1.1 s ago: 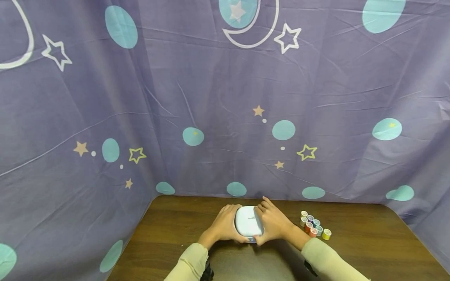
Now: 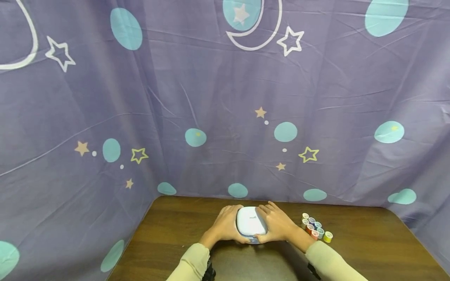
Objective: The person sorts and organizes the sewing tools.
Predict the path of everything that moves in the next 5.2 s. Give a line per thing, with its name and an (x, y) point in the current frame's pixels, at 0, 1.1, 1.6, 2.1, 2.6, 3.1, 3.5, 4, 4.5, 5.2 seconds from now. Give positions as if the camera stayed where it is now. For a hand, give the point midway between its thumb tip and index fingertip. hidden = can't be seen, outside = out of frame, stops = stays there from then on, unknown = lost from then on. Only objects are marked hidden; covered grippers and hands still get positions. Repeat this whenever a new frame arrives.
right hand: (251, 222) (251, 213) (254, 199) (255, 192) (258, 193) (263, 191) (264, 191) (261, 194) (252, 221) (251, 227)

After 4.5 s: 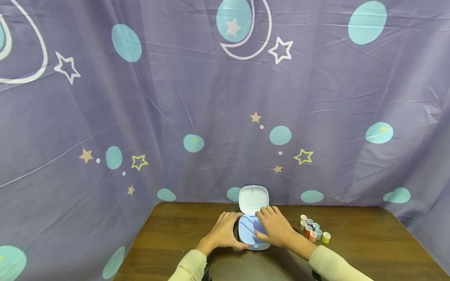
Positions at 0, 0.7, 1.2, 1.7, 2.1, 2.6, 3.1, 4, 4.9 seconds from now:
light blue insert tray: (252, 229) (252, 229) (251, 230) (251, 230) (251, 229) (251, 229) (251, 230) (251, 229) (268, 207)
right hand: (251, 223) (250, 229) (251, 230) (250, 230) (250, 230) (250, 230) (250, 230) (250, 229) (267, 207)

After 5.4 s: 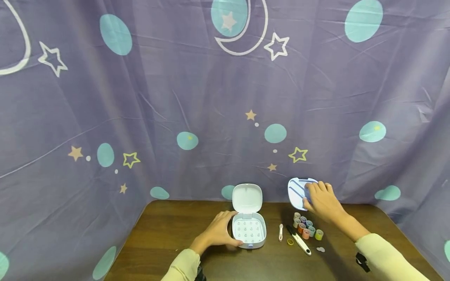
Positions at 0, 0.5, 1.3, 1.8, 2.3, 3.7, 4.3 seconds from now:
light blue insert tray: (302, 193) (324, 204) (326, 216) stops
right hand: (301, 193) (323, 204) (323, 217) (322, 221) (321, 220) (314, 229) (316, 233)

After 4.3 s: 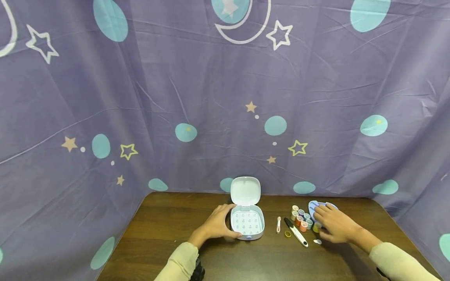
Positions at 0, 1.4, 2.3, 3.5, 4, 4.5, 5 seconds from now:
yellow thread spool: (316, 227) (317, 227) (309, 210) (259, 197) (246, 202) (242, 210) (240, 216)
right hand: (313, 226) (312, 226) (306, 209) (255, 196) (242, 201) (237, 209) (234, 214)

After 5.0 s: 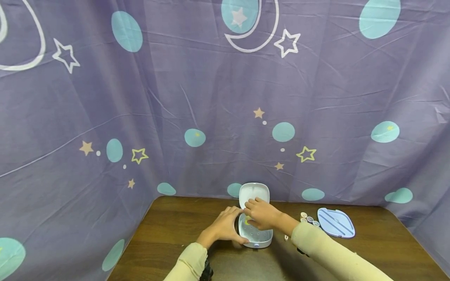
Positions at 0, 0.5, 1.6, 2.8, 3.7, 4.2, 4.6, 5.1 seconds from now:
right hand: (242, 219) (241, 221) (240, 225) (273, 206) (313, 222) (315, 229) stops

